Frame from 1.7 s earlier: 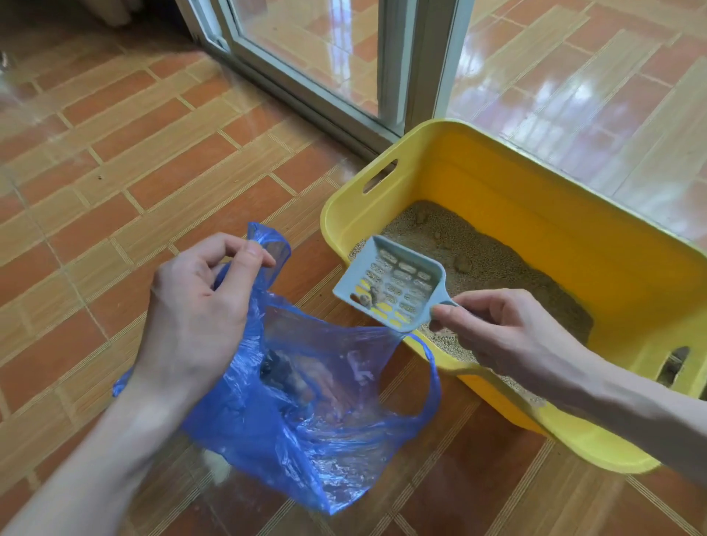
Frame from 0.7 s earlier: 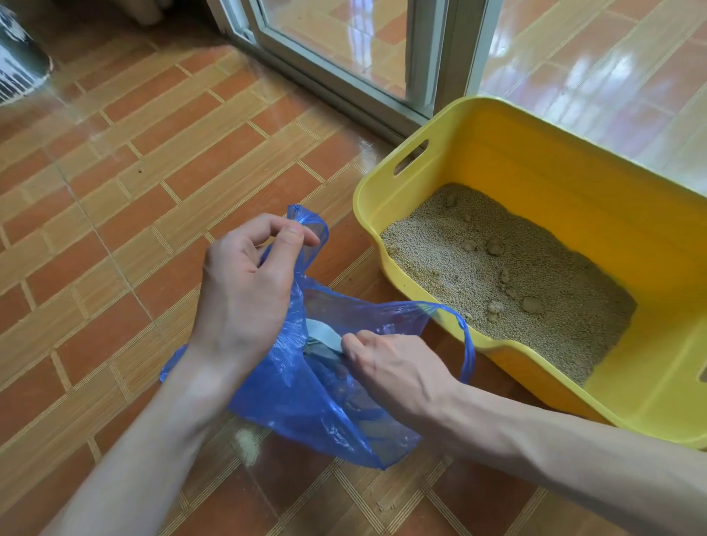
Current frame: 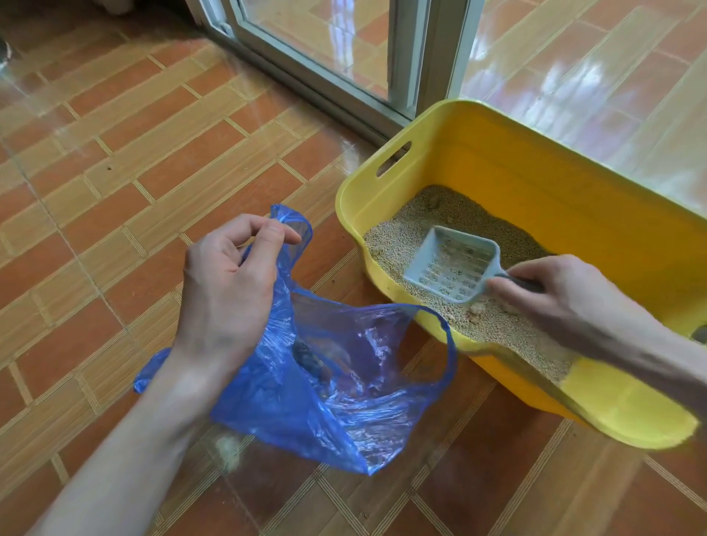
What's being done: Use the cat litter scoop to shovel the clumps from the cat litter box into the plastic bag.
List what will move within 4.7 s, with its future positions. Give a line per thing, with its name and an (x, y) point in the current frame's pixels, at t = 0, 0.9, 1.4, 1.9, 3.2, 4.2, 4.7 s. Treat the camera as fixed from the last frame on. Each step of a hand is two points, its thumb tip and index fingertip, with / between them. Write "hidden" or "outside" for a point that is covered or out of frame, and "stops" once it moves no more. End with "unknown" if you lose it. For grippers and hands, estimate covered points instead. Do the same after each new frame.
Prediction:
light blue slotted litter scoop: (455, 266) (432, 266) (407, 246) (426, 237) (331, 337) (318, 342) (380, 292)
blue plastic bag: (315, 376) (325, 370) (326, 370) (327, 372) (306, 394) (304, 390) (309, 385)
left hand: (277, 220)/(300, 240) (274, 229)/(297, 247) (276, 231)/(299, 249) (277, 233)/(299, 252) (264, 230)/(288, 249) (271, 228)/(297, 252) (271, 229)/(295, 250)
right hand: (488, 277)/(506, 306) (451, 270)/(473, 294) (421, 255)/(434, 276) (448, 252)/(444, 274) (366, 352)/(397, 372) (348, 355)/(359, 360) (416, 314)/(438, 328)

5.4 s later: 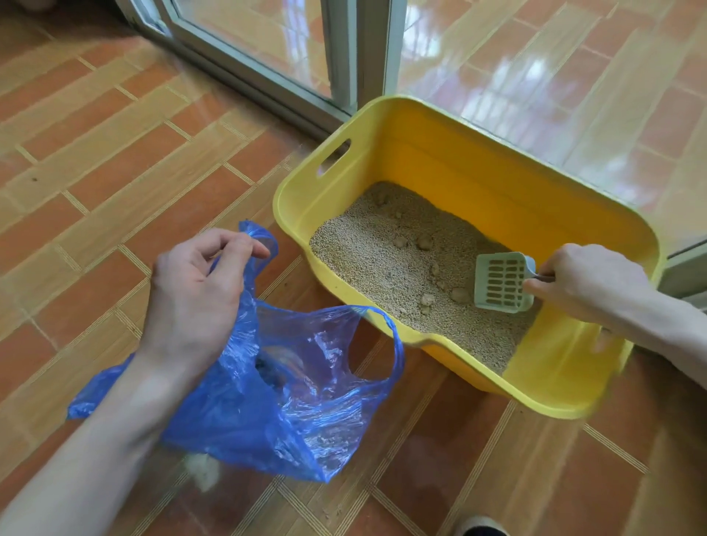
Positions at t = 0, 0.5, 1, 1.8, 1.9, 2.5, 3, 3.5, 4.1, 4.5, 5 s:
light blue slotted litter scoop: (506, 282) (487, 289) (460, 284) (447, 263) (443, 261) (427, 268) (416, 259) (306, 343) (256, 365) (255, 346) (318, 281)
blue plastic bag: (271, 387) (272, 388) (273, 385) (272, 386) (271, 386) (271, 386) (266, 393) (235, 411) (218, 412) (221, 402) (242, 385)
left hand: (247, 236)/(269, 252) (239, 240)/(261, 258) (225, 240)/(251, 256) (224, 239)/(248, 256) (223, 238)/(248, 255) (219, 237)/(245, 252) (217, 237)/(244, 255) (180, 245)/(213, 271) (163, 254)/(196, 278) (164, 250)/(195, 274) (179, 250)/(210, 271)
right hand: (525, 278)/(546, 289) (507, 286)/(527, 311) (478, 286)/(496, 310) (471, 272)/(489, 296) (467, 270)/(484, 296) (452, 275)/(468, 306) (450, 271)/(468, 305) (341, 352)/(393, 376) (292, 369)/(303, 366) (300, 365)/(306, 361) (350, 300)/(383, 309)

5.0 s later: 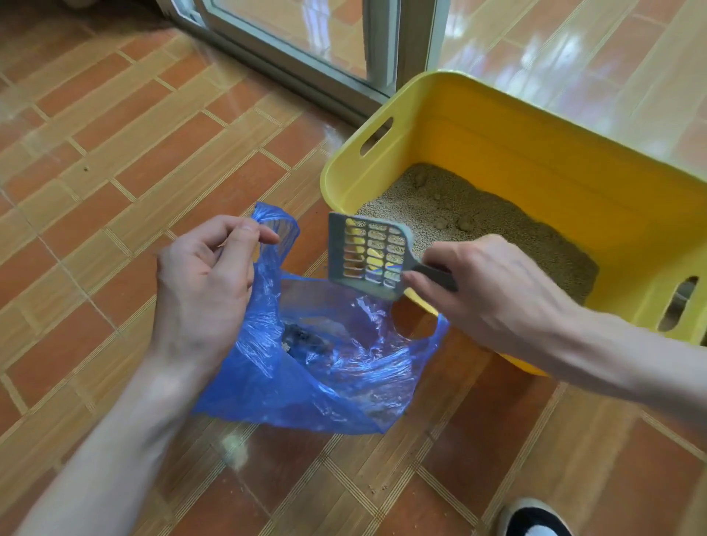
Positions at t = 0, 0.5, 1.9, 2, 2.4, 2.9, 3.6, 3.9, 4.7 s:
light blue slotted litter scoop: (372, 256) (509, 256) (458, 252) (460, 243) (460, 229) (454, 230) (327, 337) (297, 341) (342, 293)
blue plastic bag: (306, 354) (330, 349) (336, 348) (335, 348) (336, 349) (333, 352) (297, 369) (291, 382) (308, 367)
left hand: (246, 222)/(274, 243) (282, 219)/(305, 238) (282, 221)/(307, 239) (281, 221)/(307, 240) (281, 219)/(308, 238) (275, 220)/(299, 241) (241, 228)/(270, 256) (232, 242)/(262, 267) (248, 238)/(277, 260)
right hand: (406, 275)/(438, 285) (531, 262)/(552, 277) (478, 262)/(488, 286) (481, 257)/(488, 281) (488, 246)/(492, 274) (483, 249)/(486, 279) (354, 344)/(383, 360) (329, 341)/(344, 346) (374, 309)/(416, 318)

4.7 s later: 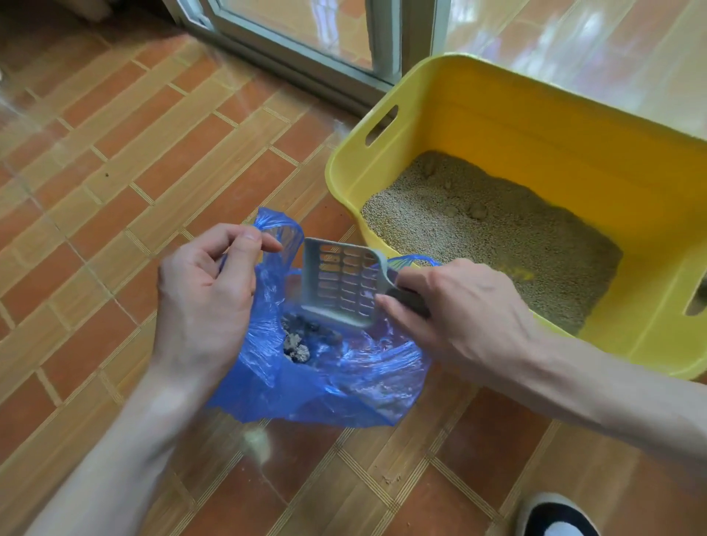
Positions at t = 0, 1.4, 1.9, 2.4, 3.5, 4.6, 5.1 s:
light blue slotted litter scoop: (346, 283) (485, 273) (472, 256) (478, 219) (366, 287) (315, 311) (355, 257)
blue plastic bag: (312, 356) (335, 342) (334, 343) (337, 340) (314, 352) (304, 354) (313, 348)
left hand: (249, 229)/(279, 251) (278, 225)/(301, 243) (278, 223)/(303, 241) (280, 222)/(304, 237) (248, 226)/(278, 247) (250, 234)/(280, 254) (258, 225)/(285, 245)
right hand: (379, 297)/(422, 306) (495, 274)/(511, 299) (486, 263)/(499, 288) (507, 234)/(511, 266) (401, 294)/(429, 324) (377, 344)/(372, 331) (387, 277)/(424, 284)

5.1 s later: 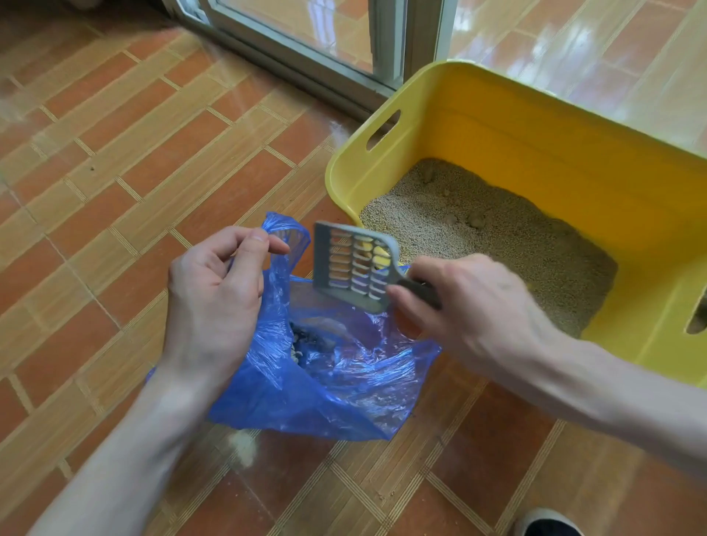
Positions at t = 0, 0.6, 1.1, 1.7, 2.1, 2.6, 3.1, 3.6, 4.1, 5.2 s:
light blue slotted litter scoop: (357, 266) (519, 194) (502, 217) (482, 250) (483, 233) (486, 225) (458, 223) (363, 303) (315, 330) (398, 230)
blue plastic bag: (312, 362) (330, 355) (334, 353) (326, 355) (329, 354) (329, 355) (328, 356) (306, 368) (292, 377) (311, 358)
left hand: (257, 230)/(285, 252) (284, 230)/(307, 247) (287, 230)/(308, 248) (274, 232)/(299, 250) (280, 227)/(302, 246) (279, 226)/(301, 244) (274, 227)/(301, 247) (245, 230)/(274, 250) (236, 235)/(267, 258) (264, 226)/(289, 247)
right hand: (390, 288)/(427, 297) (547, 202)/(568, 210) (529, 223)/(536, 221) (500, 256)/(511, 280) (511, 249)/(511, 280) (514, 246)/(509, 280) (497, 247)/(502, 287) (400, 319)/(421, 352) (338, 338)/(364, 348) (431, 254)/(466, 282)

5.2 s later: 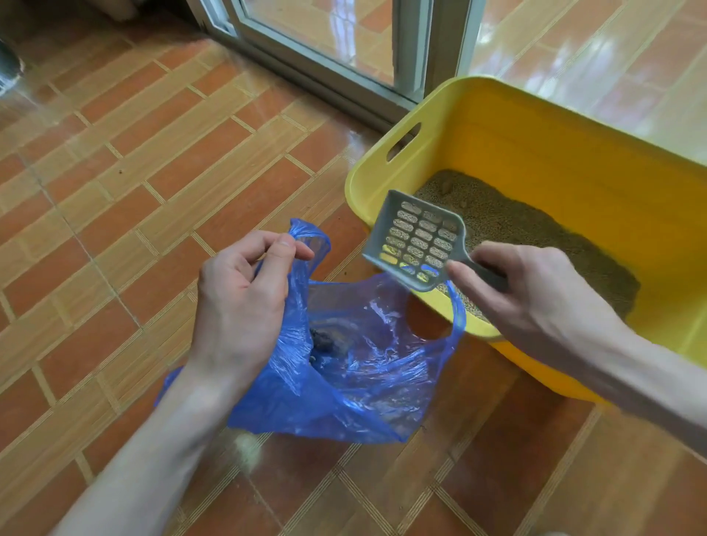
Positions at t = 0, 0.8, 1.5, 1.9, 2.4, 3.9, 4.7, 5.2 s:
light blue slotted litter scoop: (418, 241) (511, 217) (476, 230) (468, 238) (476, 234) (370, 314) (319, 329) (327, 319)
blue plastic bag: (329, 365) (343, 359) (336, 360) (336, 360) (336, 361) (316, 377) (309, 384) (309, 383)
left hand: (288, 234)/(311, 255) (286, 245)/(310, 264) (282, 244)/(305, 262) (281, 244)/(305, 261) (285, 241)/(309, 263) (256, 246)/(286, 267) (248, 252)/(279, 275) (251, 252)/(280, 275)
right hand: (450, 266)/(485, 296) (534, 229)/(544, 235) (491, 244)/(501, 267) (487, 254)/(486, 278) (502, 252)/(497, 281) (407, 328)/(428, 369) (366, 373)/(371, 362) (362, 344)/(385, 345)

